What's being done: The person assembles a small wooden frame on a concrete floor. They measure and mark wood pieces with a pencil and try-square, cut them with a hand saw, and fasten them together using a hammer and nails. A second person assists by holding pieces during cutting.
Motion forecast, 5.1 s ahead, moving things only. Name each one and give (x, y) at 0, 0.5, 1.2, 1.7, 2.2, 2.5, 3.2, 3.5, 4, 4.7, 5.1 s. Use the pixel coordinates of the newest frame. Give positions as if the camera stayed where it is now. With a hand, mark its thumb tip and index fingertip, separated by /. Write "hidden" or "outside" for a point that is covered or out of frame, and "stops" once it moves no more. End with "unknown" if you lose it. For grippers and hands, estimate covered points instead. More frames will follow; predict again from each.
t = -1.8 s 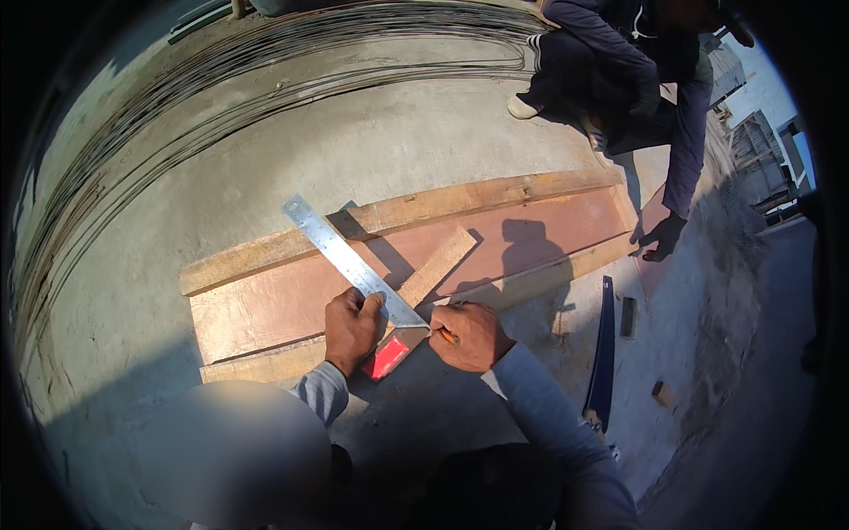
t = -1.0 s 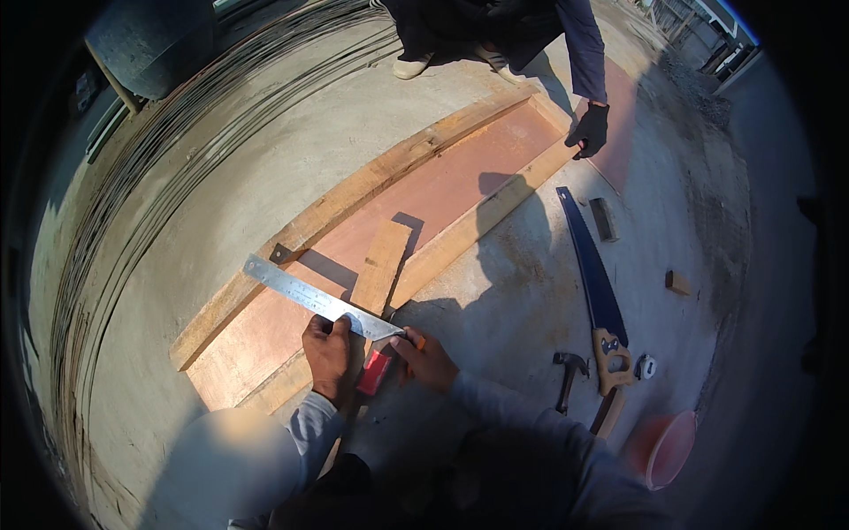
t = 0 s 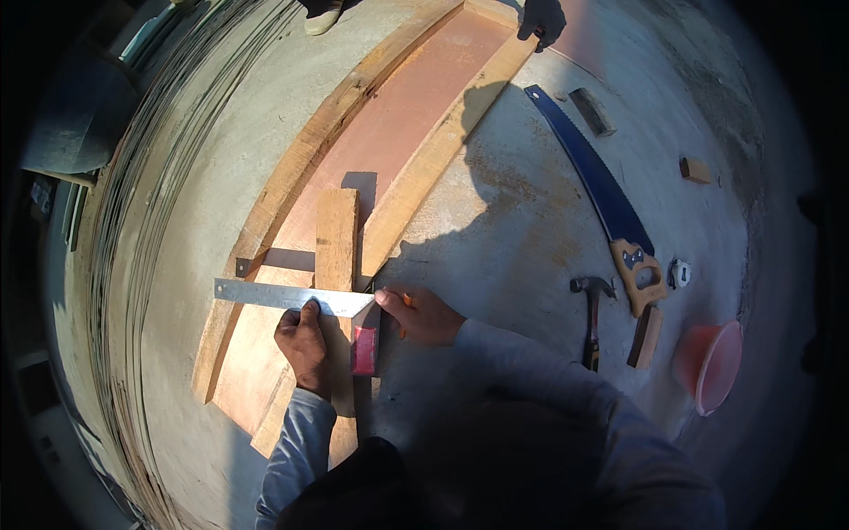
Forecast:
steel try-square with red handle: (312, 301) (295, 301) (282, 303) (279, 303) (296, 306) (549, 210) (690, 278) (688, 282) (688, 282) hidden hidden
orange pencil: (405, 299) (389, 292) (371, 292) (368, 284) (386, 286) (568, 271) hidden hidden hidden hidden hidden
long wooden plank: (337, 351) (347, 346) (352, 339) (352, 334) (349, 336) (328, 357) (297, 400) (247, 419) (244, 422) (248, 413) (249, 413)
blue hand saw with wooden handle: (606, 199) (606, 199) (606, 199) (606, 199) (606, 199) (606, 199) (606, 199) (600, 187) (559, 180) (157, 330) (170, 331)
left hand: (310, 302)/(317, 309) (318, 301)/(323, 307) (323, 300)/(325, 309) (323, 299)/(326, 308) (318, 298)/(324, 306) (341, 378)/(310, 358) (322, 423)/(279, 412) (263, 415)/(238, 414) (246, 400)/(220, 398) (224, 327)/(211, 327) (231, 328)/(216, 332)
right hand: (382, 292)/(389, 309) (372, 301)/(370, 289) (360, 300)/(360, 291) (340, 296)/(344, 286) (371, 297)/(373, 298) (553, 268)/(541, 263) (652, 292)/(669, 274) (629, 275)/(640, 266) (648, 318)/(649, 294) (225, 340)/(212, 310) (271, 329)/(253, 312)

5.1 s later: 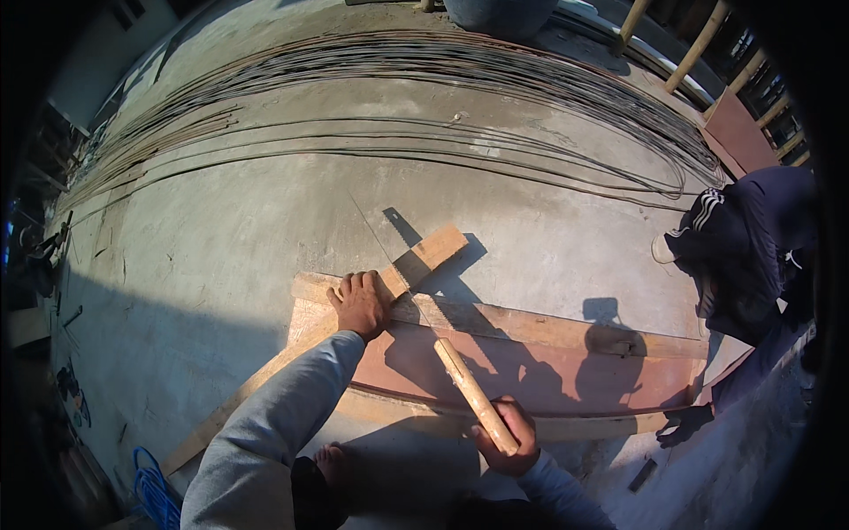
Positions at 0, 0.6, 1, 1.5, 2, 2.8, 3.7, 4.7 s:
blue hand saw with wooden handle: (427, 325) (446, 341) (438, 337) (438, 345) (438, 345) (431, 347) (417, 319) (412, 303)
left hand: (388, 297)/(370, 274) (375, 294)/(361, 278) (371, 272)/(369, 277) stops
right hand: (477, 428)/(486, 410) (476, 430)/(486, 418) (478, 447)/(485, 426) (480, 462)/(487, 445) (486, 470)/(493, 449) (483, 475)/(488, 459) (460, 440)/(471, 425) (465, 440)/(476, 419)

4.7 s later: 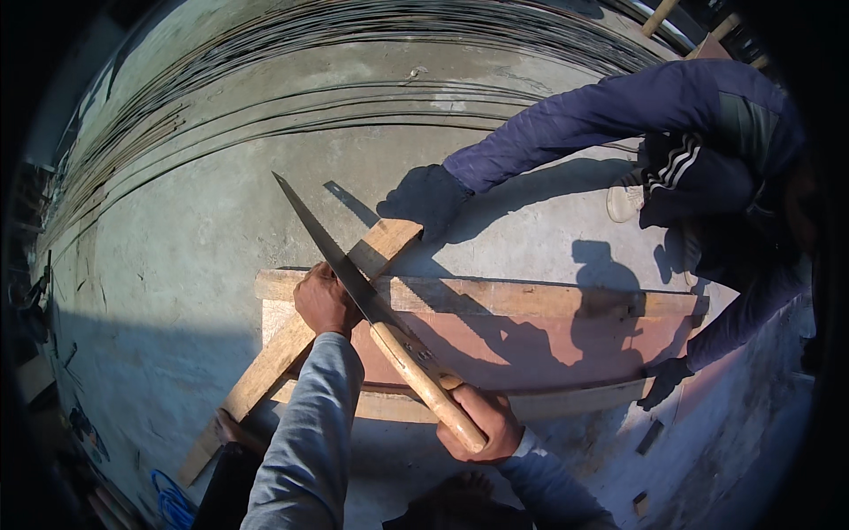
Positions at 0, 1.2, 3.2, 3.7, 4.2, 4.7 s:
blue hand saw with wooden handle: (367, 307) (363, 297) (372, 308) (342, 268) (350, 281) (387, 321)
left hand: (341, 259)/(335, 274) (336, 265)/(330, 274) (354, 301)/(326, 275) (361, 301)/(328, 274) stops
right hand: (454, 438)/(463, 416) (451, 424)/(455, 405) (448, 422)/(445, 394) (424, 386)/(430, 369) (427, 406)/(431, 382) (455, 429)/(460, 407)

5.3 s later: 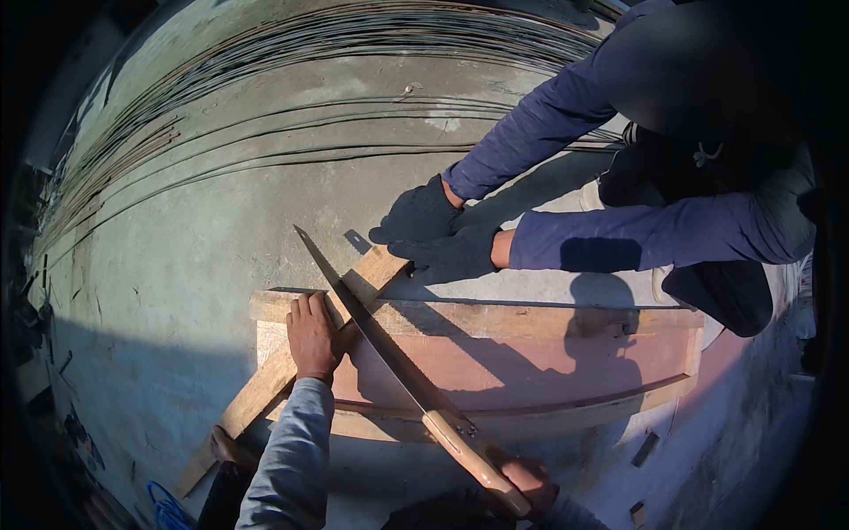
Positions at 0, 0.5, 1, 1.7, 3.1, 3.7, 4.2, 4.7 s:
blue hand saw with wooden handle: (402, 375) (364, 329) (350, 311) (407, 379) (340, 295) (422, 392) (417, 385) (362, 321)
right hand: (458, 459)/(460, 439) (438, 440)/(441, 415) (426, 427)/(432, 406) (461, 464)/(464, 437) (400, 406)/(402, 378) (469, 467)/(477, 448) (466, 468)/(462, 443) (439, 442)/(442, 416)

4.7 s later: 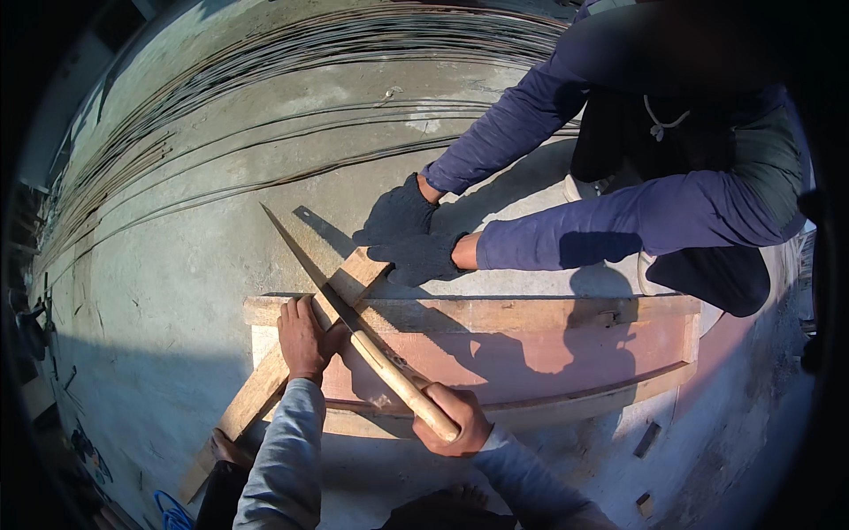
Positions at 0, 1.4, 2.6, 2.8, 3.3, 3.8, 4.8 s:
long wooden plank: (271, 375) (263, 375) (264, 377) (262, 380) (259, 374) (258, 382) (198, 398)
blue hand saw with wooden handle: (348, 321) (349, 322) (358, 331) (413, 390) (367, 336) (380, 342) (487, 426)
left hand: (342, 323)/(309, 297) (338, 318)/(306, 291) (340, 320)/(304, 295) (340, 324)/(305, 294) (333, 319)/(300, 292) (331, 320)/(299, 292) (326, 250)/(309, 229)
right hand: (428, 437)/(429, 411) (428, 433)/(431, 411) (435, 441)/(435, 414) (455, 475)/(457, 448) (446, 447)/(445, 421) (436, 437)/(439, 411) (538, 496)/(533, 483)

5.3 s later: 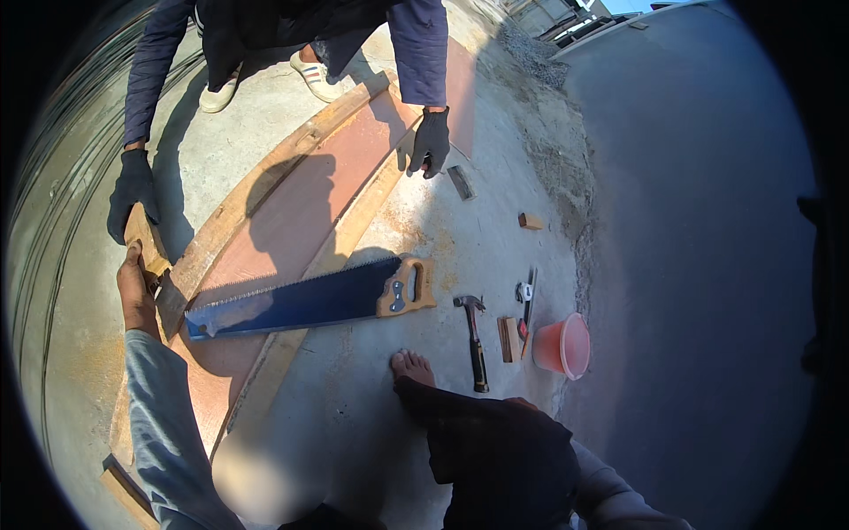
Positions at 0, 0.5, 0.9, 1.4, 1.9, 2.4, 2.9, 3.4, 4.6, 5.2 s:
short wooden block: (146, 242) (108, 433) (165, 447) (176, 437) (181, 434) (184, 435) (187, 436) (194, 440) (191, 440) (203, 419)
claw hammer: (475, 341) (469, 318) (493, 308) (534, 178) (143, 292) (136, 315) (162, 362) (170, 393) (263, 367) (290, 360)
left hand: (135, 243)/(144, 245) (122, 450)/(115, 437) (172, 461)/(167, 451) (171, 444)/(173, 446) (175, 444)/(180, 445) (178, 447)/(179, 444) (183, 450)/(181, 444) (185, 450)/(185, 447) (187, 452)/(182, 442) (198, 432)/(185, 416)
right hand: (498, 413)/(498, 395) (474, 355)/(477, 335) (491, 333)/(498, 315) (530, 272)/(532, 230) (163, 415)/(130, 373) (151, 417)/(114, 386) (149, 424)/(114, 388) (163, 457)/(117, 442) (265, 455)/(243, 409) (286, 453)/(274, 407)

